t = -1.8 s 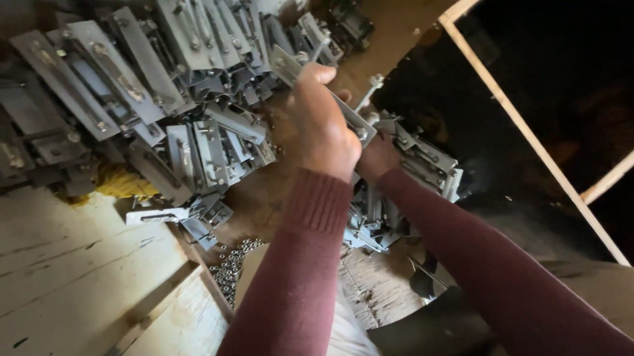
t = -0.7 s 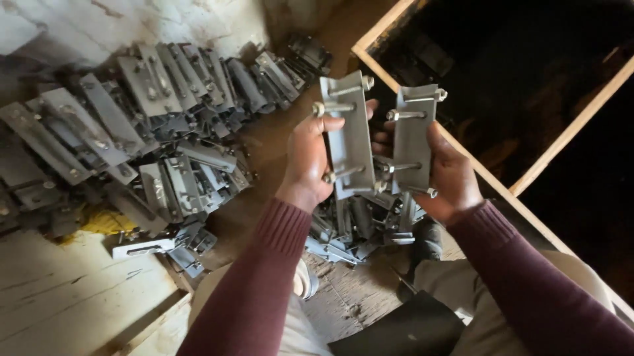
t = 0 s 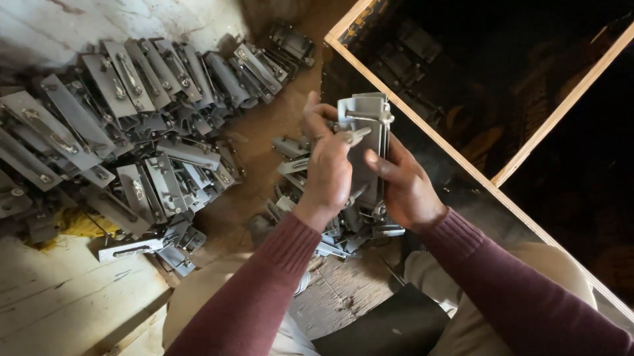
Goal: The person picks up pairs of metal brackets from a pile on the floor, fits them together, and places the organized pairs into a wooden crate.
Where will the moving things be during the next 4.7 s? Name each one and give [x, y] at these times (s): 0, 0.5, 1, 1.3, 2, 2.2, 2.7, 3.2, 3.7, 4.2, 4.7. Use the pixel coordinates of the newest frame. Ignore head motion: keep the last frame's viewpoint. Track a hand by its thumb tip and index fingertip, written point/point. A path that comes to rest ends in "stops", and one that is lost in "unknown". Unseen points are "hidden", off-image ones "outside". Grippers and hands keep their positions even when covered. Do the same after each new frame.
gray metal bracket with bolts: [359, 150] [391, 121] [458, 64] [439, 87] [437, 100] [431, 107] [425, 110] [425, 106] hidden hidden hidden
gray metal bracket with bolts: [374, 146] [404, 117] [465, 60] [443, 85] [439, 98] [433, 106] [427, 110] [427, 106] hidden hidden hidden
left hand: [348, 142]/[333, 111] [380, 130]/[338, 82] [362, 108]/[366, 111] [372, 120]/[379, 128] [339, 175]/[361, 181] [340, 187]/[365, 195] [366, 188]/[371, 183] [371, 190]/[378, 189] [296, 115]/[313, 120] [254, 103]/[281, 104] [230, 105]/[263, 107]
right hand: [364, 153]/[355, 126] [377, 134]/[384, 102] [459, 61]/[462, 51] [441, 81]/[452, 80] [440, 99]/[451, 101] [429, 98]/[450, 98] [433, 108]/[439, 93] [435, 104]/[437, 108] [394, 43]/[401, 41] [332, 236]/[333, 224] [321, 239]/[322, 233]

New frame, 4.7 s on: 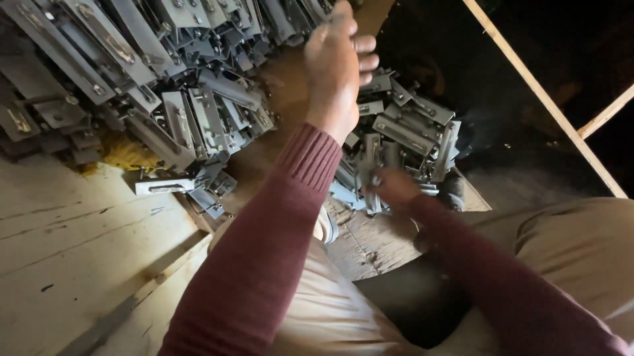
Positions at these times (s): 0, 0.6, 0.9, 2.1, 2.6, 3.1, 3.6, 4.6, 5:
gray metal bracket with bolts: hidden [359, 56] [354, 58] [397, 89] [438, 100] [442, 105] [519, 23] [492, 49] [497, 40]
gray metal bracket with bolts: hidden hidden hidden [487, 91] [487, 86] [456, 90] [533, 18] [496, 47] [501, 38]
left hand: [342, 10]/[356, 24] [375, 15]/[358, 25] [341, 2]/[356, 4] [388, 47]/[425, 64] [443, 56]/[458, 64] [447, 49]/[436, 38] [458, 33]/[442, 24] [480, 40]/[462, 41] [475, 52]/[461, 60]
right hand: [365, 185]/[364, 181] [413, 98]/[404, 105] [337, 157]/[343, 164] [510, 50]/[463, 52] [521, 44]/[484, 45] [479, 56]/[450, 46] [508, 34]/[523, 8] [493, 44]/[489, 53] [493, 39]/[495, 33]

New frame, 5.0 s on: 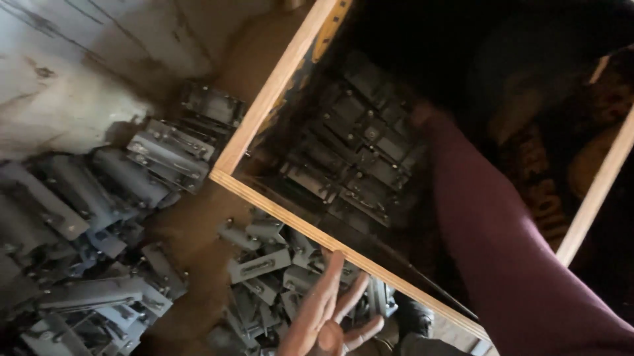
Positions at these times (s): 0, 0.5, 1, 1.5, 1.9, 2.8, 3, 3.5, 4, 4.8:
gray metal bracket with bolts: [408, 111] hidden hidden hidden hidden hidden hidden hidden hidden [420, 256]
gray metal bracket with bolts: [411, 109] hidden hidden hidden hidden hidden hidden hidden hidden [420, 260]
gray metal bracket with bolts: hidden hidden hidden hidden hidden hidden hidden hidden [326, 298] [332, 311]
left hand: [322, 315]/[335, 255] [340, 299]/[334, 241] [192, 292]/[220, 233] outside/[145, 268] outside/[105, 282] outside/[209, 332] outside/[179, 280] [61, 337]/[152, 283] outside/[141, 269] [322, 323]/[316, 271]
right hand: [403, 113]/[404, 102] [402, 119]/[407, 117] [341, 133]/[346, 105] [353, 336]/[356, 297] outside/[307, 331] outside/[224, 347] outside/[227, 313] [344, 268]/[338, 257] [324, 314]/[309, 273] [345, 299]/[318, 275]

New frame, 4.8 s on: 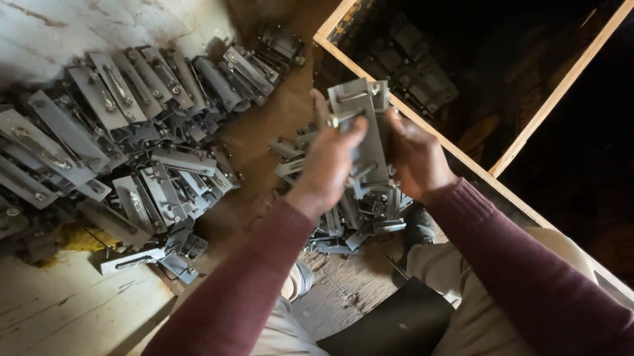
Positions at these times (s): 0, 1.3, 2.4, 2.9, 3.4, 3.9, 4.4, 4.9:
gray metal bracket with bolts: [359, 140] [410, 87] [442, 60] [445, 66] [447, 57] stops
gray metal bracket with bolts: [374, 129] [422, 85] [443, 66] [445, 71] [447, 62] stops
gray metal bracket with bolts: [391, 188] [391, 188] [391, 188] [391, 188] [391, 188] [391, 188] [391, 188] [389, 175]
left hand: [369, 126]/[367, 107] [363, 122]/[339, 91] [262, 177]/[261, 185] [262, 184]/[257, 190] [266, 174]/[267, 183] [317, 140]/[317, 141] [301, 108]/[296, 101] [308, 175]/[314, 166]
right hand: [386, 111]/[368, 108] [399, 85]/[412, 48] [436, 62]/[450, 62] [441, 73]/[457, 75] [456, 61]/[465, 67] [453, 27]/[472, 43] [394, 57]/[405, 46] [375, 183]/[394, 177]

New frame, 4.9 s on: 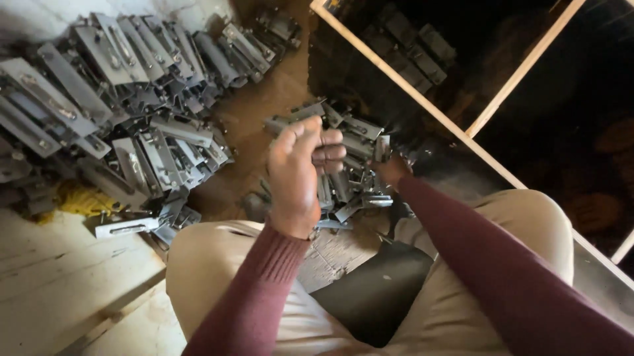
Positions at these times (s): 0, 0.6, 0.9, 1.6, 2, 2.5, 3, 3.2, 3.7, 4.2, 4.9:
gray metal bracket with bolts: [381, 156] [353, 139] [320, 144] [306, 132] [306, 130] [325, 137] [350, 133] [345, 134] [352, 138] [383, 84] [433, 18]
gray metal bracket with bolts: hidden hidden hidden [368, 176] [373, 142] [377, 115] [367, 130] [360, 133] [360, 136] [390, 80] [438, 19]
left hand: [313, 124]/[317, 121] [331, 108]/[350, 133] [284, 109]/[319, 125] [271, 95]/[303, 110] [276, 92]/[303, 102] [310, 92]/[302, 112] [377, 124]/[345, 111] [352, 123]/[336, 124] [329, 108]/[343, 106] [355, 87]/[345, 67] [349, 27]/[299, 22]
right hand: [368, 162]/[386, 159] [368, 137]/[350, 143] [375, 147]/[381, 147] [361, 173]/[374, 173] [375, 120]/[374, 127] [355, 132]/[376, 100] [349, 190]/[352, 152] [359, 184]/[353, 152] [361, 128]/[358, 115] [379, 95]/[380, 79] [434, 22]/[451, 8]

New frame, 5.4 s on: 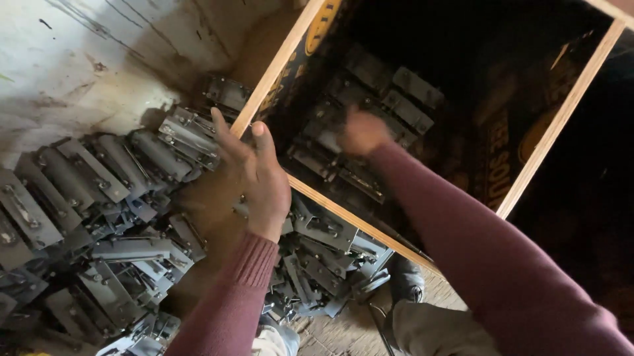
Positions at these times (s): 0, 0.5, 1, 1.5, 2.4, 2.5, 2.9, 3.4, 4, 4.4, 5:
gray metal bracket with bolts: [332, 129] [314, 151] [316, 150] [319, 150] [314, 156] [314, 156] hidden hidden hidden hidden hidden
gray metal bracket with bolts: [336, 126] [316, 149] [318, 148] [322, 149] [316, 154] [316, 154] hidden hidden hidden hidden hidden
pair of gray metal brackets: hidden hidden hidden hidden hidden hidden hidden [306, 291] [306, 291] [293, 286] outside
left hand: [255, 119]/[212, 107] [266, 124]/[226, 105] [269, 132]/[229, 108] [270, 133]/[231, 106] [273, 132]/[233, 105] [270, 134]/[234, 107] [273, 131]/[237, 105] [212, 199]/[198, 146] [114, 300]/[158, 262] [133, 252]/[178, 237] [277, 304]/[280, 249]
right hand: [339, 138]/[353, 120] [325, 156]/[329, 155] [328, 160]/[329, 160] [336, 156]/[337, 147] [321, 164]/[326, 165] [324, 167]/[324, 165] [306, 126]/[313, 120] [333, 242]/[333, 232] [300, 283]/[335, 258] [293, 291]/[322, 267] [296, 329]/[315, 270]

